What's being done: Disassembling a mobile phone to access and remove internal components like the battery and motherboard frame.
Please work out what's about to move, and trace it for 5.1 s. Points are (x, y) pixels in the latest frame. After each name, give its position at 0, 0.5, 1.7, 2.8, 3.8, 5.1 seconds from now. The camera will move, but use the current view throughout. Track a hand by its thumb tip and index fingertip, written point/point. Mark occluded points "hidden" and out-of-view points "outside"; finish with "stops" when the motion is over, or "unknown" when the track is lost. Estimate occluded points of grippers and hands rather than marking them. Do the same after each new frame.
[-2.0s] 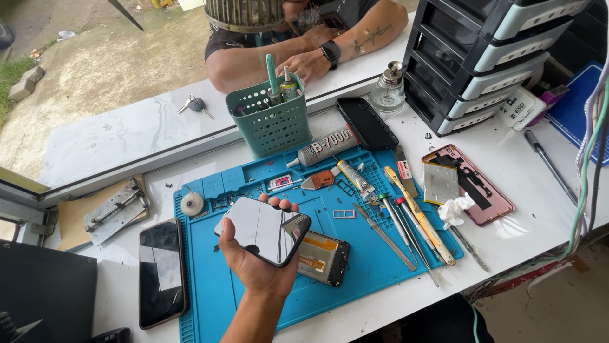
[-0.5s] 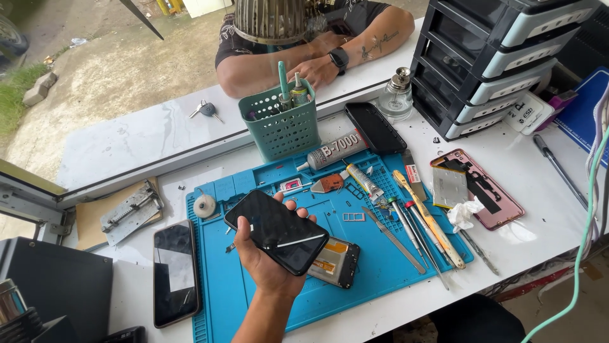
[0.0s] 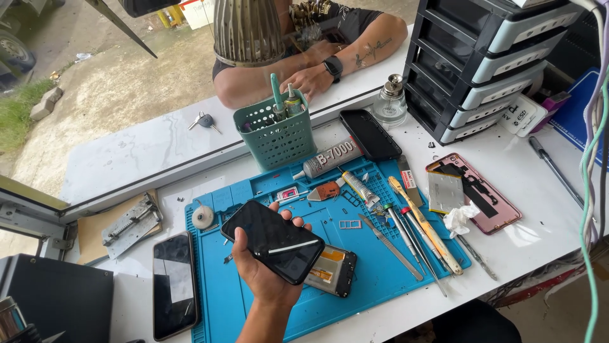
black smartphone: (273, 241) (275, 237) (278, 236) (257, 224) (243, 221) (254, 223)
phone mid-frame chassis: (329, 270) (329, 270) (329, 270) (329, 270) (305, 268) (336, 255)
phone motherboard: hidden hidden hidden hidden (296, 247) (316, 233)
left hand: (238, 231)/(275, 208) (241, 228)/(276, 206) (241, 223)/(286, 204) (223, 210)/(264, 195) (209, 205)/(252, 192) (279, 231)/(215, 208)

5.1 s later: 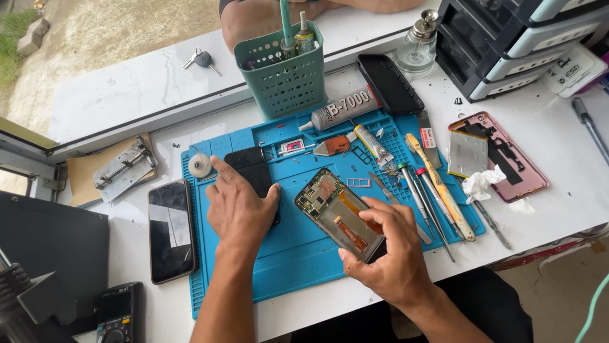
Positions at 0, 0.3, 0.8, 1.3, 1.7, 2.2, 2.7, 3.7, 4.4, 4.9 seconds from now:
black smartphone: (253, 176) (255, 177) (251, 191) (251, 191) (251, 191) (251, 191) (251, 191) (251, 191) (251, 191) (253, 181)
phone mid-frame chassis: (343, 215) (355, 207) (343, 197) (330, 208) (339, 207) (322, 207) (329, 200) (335, 199) (336, 200) (342, 217)
phone motherboard: (320, 191) (328, 181) (321, 168) (314, 168) (332, 172) (312, 168) hidden hidden hidden (314, 189)
left hand: (279, 186)/(210, 156) (280, 185)/(212, 156) (333, 200)/(350, 175) (306, 190)/(348, 175) (314, 200)/(357, 180) (302, 191)/(342, 183) (339, 214)/(349, 188) (345, 228)/(351, 191) (347, 229)/(353, 195) (286, 187)/(231, 174)
right hand: (344, 255)/(362, 215) (349, 248)/(373, 205) (344, 241)/(357, 204) (349, 250)/(348, 205) (335, 266)/(338, 237) (320, 268)/(329, 241) (340, 253)/(336, 227) (353, 251)/(341, 236) (352, 250)/(339, 237) (359, 265)/(358, 248)

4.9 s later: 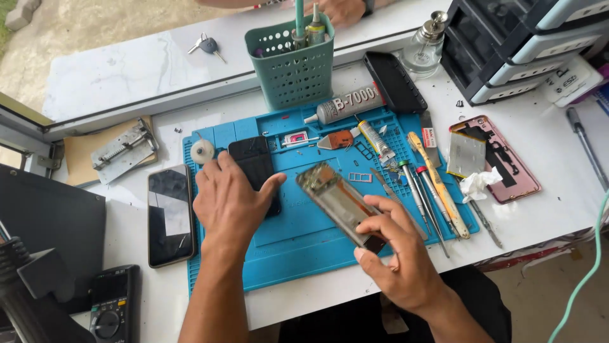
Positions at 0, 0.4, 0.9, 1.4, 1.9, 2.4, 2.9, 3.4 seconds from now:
black smartphone: (257, 170) (258, 168) (266, 161) (390, 147) (470, 149) (375, 158) (364, 173) (363, 181)
phone mid-frame chassis: (344, 208) (340, 220) (350, 226) stops
phone motherboard: (319, 179) (317, 194) stops
black phone case: (396, 82) (396, 82) (396, 82) (396, 82) (397, 81) (346, 112) (350, 152) (357, 174)
left hand: (291, 176)/(237, 160) (283, 179)/(221, 152) (289, 170)/(234, 138) (363, 107)/(369, 100) (386, 55)/(377, 67) (334, 145)/(340, 118) (345, 157)/(341, 135) (330, 158)/(321, 138)
right hand: (360, 254)/(359, 238) (353, 265)/(351, 239) (335, 167)/(333, 152) (378, 157)/(378, 146) (456, 169)/(446, 153) (371, 197)/(404, 135) (356, 212)/(391, 146) (405, 181)/(404, 144)

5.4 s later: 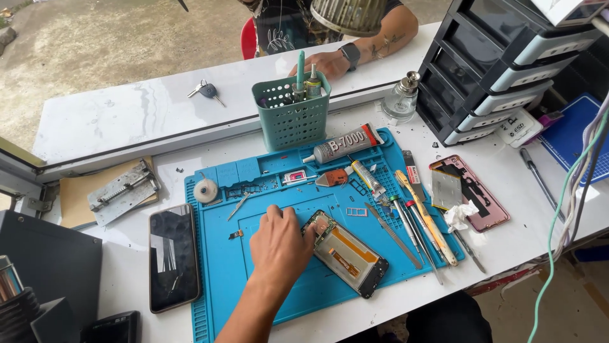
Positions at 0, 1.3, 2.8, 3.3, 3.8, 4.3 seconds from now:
phone mid-frame chassis: (345, 253) (345, 253) (325, 213) (329, 210) (326, 217) (323, 222)
phone motherboard: (319, 227) (319, 227) hidden hidden (321, 186) (319, 192)
left hand: (315, 228)/(291, 222) (319, 234)/(300, 234) (331, 216)/(330, 190) (351, 239)/(327, 192) (347, 241)/(347, 202) (347, 247)/(352, 206)

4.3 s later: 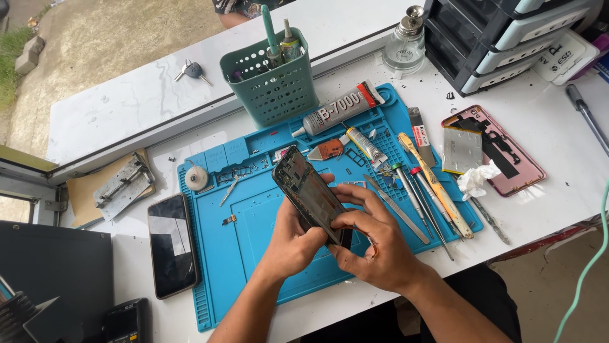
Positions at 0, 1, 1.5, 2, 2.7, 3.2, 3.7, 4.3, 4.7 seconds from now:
phone mid-frame chassis: (312, 197) (318, 199) (325, 199) (329, 196) (331, 194) (329, 193) (339, 185) (353, 170) (356, 168)
display panel with orange flex cable: hidden hidden (307, 215) (304, 206) stops
phone motherboard: (292, 168) (298, 169) (304, 169) (306, 164) (307, 163) (307, 162) (331, 160) (358, 158) (375, 157)
left hand: (328, 227)/(334, 179) (329, 224)/(338, 183) (321, 222)/(337, 219) (309, 223)/(305, 221) (304, 222)/(303, 222) (302, 222)/(309, 214) (300, 220)/(320, 179) (299, 219)/(323, 178) (298, 225)/(327, 178)
right hand: (331, 246)/(330, 230) (336, 250)/(340, 206) (343, 251)/(345, 204) (347, 247)/(354, 193) (350, 244)/(357, 191) (351, 243)/(351, 188) (364, 233)/(354, 186) (381, 217)/(366, 184) (377, 216)/(368, 181)

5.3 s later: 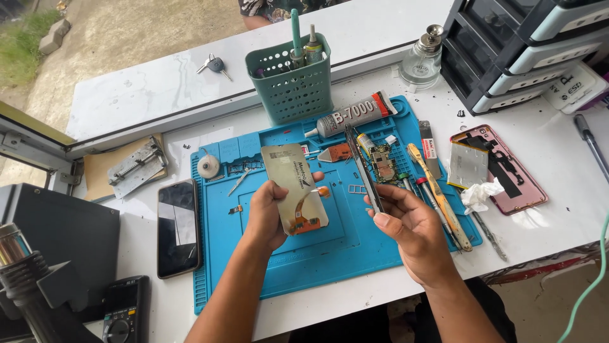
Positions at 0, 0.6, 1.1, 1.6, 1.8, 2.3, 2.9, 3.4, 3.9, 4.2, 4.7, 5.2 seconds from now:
phone mid-frame chassis: (364, 171) (366, 169) (367, 170) (350, 181) (346, 188) (336, 188) (337, 189) (343, 193) (352, 203) (355, 210) (358, 214) (365, 221)
display panel with orange flex cable: (295, 189) (245, 143) (252, 140) stops
phone motherboard: (383, 164) (383, 164) (383, 164) (383, 164) (383, 164) (386, 162) (381, 162) (392, 159) (393, 166) (384, 172) (383, 183) (380, 184)
left hand: (284, 188)/(300, 159) (242, 141)/(252, 136) (251, 141)/(268, 152) (364, 186)/(363, 177) (352, 186)/(365, 185) (339, 185)/(360, 186) (338, 184)/(364, 187) (336, 179)/(368, 178) (334, 182)/(382, 191) (341, 191)/(388, 202) (348, 199)/(390, 215) (358, 203)/(395, 215)
right hand: (379, 217)/(374, 188) (381, 216)/(375, 186) (381, 219)/(375, 187) (362, 233)/(369, 192) (359, 237)/(365, 195) (396, 176)/(399, 162) (382, 170)/(392, 150) (398, 161)/(399, 154) (403, 165)/(404, 159) (399, 172)/(396, 165) (396, 180)/(386, 175) (391, 183)/(387, 171)

